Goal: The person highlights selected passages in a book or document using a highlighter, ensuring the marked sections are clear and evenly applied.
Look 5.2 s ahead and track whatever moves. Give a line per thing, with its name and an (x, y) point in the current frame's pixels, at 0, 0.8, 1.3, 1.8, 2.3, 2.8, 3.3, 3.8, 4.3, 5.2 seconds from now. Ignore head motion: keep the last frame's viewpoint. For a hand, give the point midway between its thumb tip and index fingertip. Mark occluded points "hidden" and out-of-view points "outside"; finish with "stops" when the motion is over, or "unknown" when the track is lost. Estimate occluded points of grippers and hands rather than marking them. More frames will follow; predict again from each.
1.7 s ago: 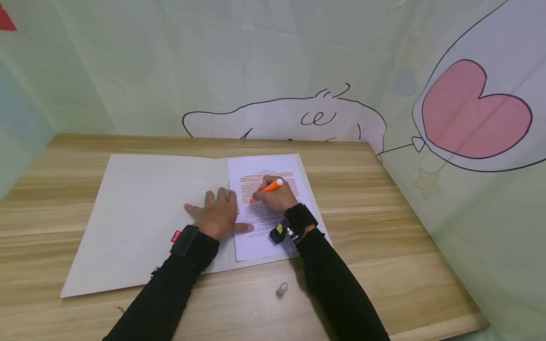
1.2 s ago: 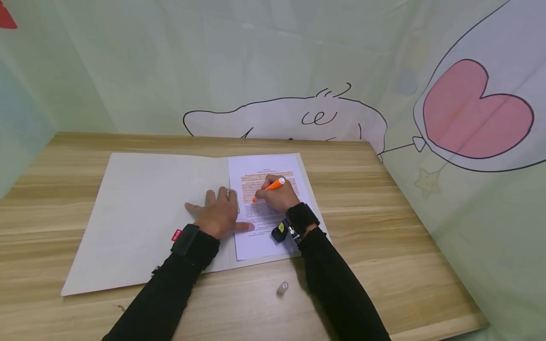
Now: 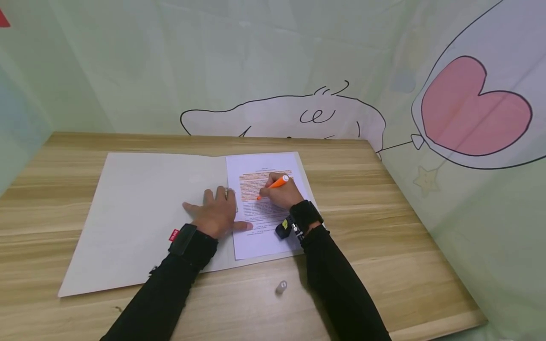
orange highlighter: (276, 185) (279, 184) (280, 184) (281, 184) (282, 184) (285, 183) (286, 183) (287, 183) (289, 183) (295, 182)
right hand: (254, 192) (257, 191) (259, 191) (261, 191) (262, 190) (264, 189) (266, 189) (268, 189) (269, 189) (274, 189)

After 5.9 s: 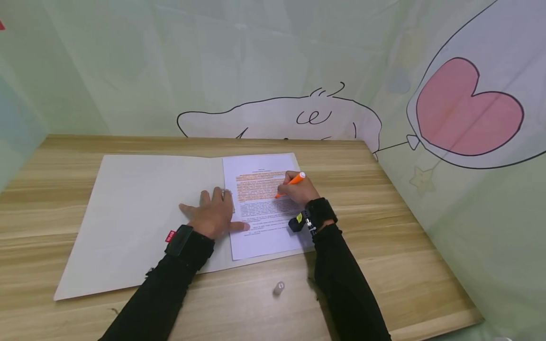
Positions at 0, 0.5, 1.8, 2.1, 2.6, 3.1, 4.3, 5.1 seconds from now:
orange highlighter: (293, 183) (294, 182) (300, 182) (302, 181) (305, 182) (306, 181) (313, 180) (323, 180)
right hand: (273, 189) (274, 189) (280, 188) (281, 188) (283, 188) (284, 188) (291, 187) (297, 184)

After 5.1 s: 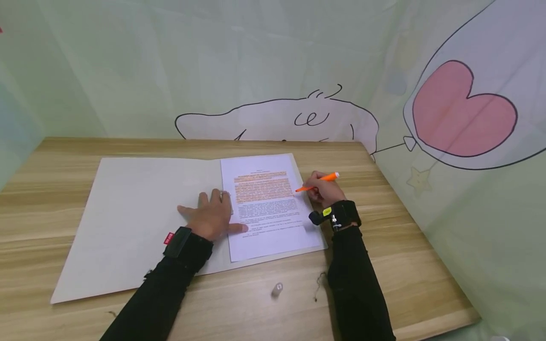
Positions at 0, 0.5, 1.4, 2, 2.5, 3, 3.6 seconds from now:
orange highlighter: (321, 181) (323, 169) (304, 177) (304, 176) (320, 170) (317, 174) (321, 167)
printed page with large highlighted passage: (262, 206) (262, 206) (263, 203) (263, 200) (263, 199) (264, 198) (246, 184)
left hand: (225, 211) (225, 211) (257, 246) (256, 244) (253, 229) (243, 218) (217, 211)
right hand: (295, 185) (294, 161) (287, 180) (286, 180) (299, 170) (297, 174) (298, 166)

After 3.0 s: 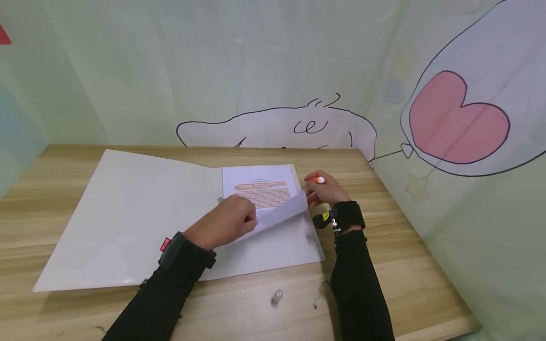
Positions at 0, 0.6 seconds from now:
printed page with large highlighted passage: (264, 204) (246, 190)
left hand: (244, 224) (218, 217)

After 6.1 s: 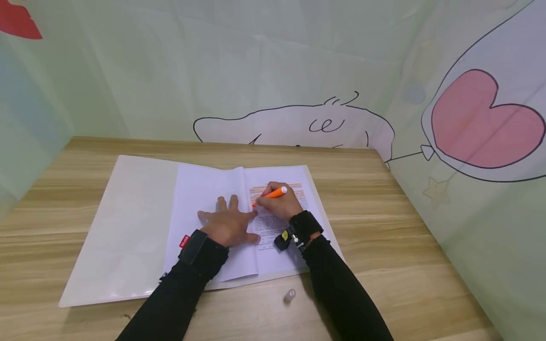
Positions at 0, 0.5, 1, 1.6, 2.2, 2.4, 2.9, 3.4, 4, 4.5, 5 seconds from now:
orange highlighter: (272, 195) (273, 195) (275, 195) (278, 194) (280, 194) (283, 193) (285, 192) (286, 192) (285, 191) (288, 191) (291, 191)
right hand: (251, 200) (252, 201) (254, 200) (258, 200) (261, 198) (262, 198) (265, 197) (266, 197) (266, 196) (269, 195) (272, 195)

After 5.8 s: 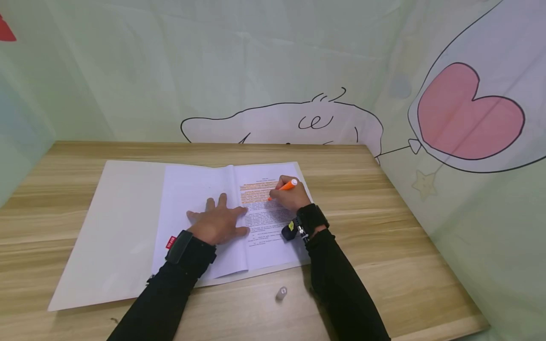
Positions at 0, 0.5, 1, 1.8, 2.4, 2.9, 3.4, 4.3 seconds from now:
orange highlighter: (285, 189) (288, 188) (290, 187) (295, 186) (296, 186) (299, 186) (302, 185) (307, 184)
right hand: (265, 192) (268, 192) (270, 192) (274, 191) (276, 191) (279, 191) (281, 190) (286, 190)

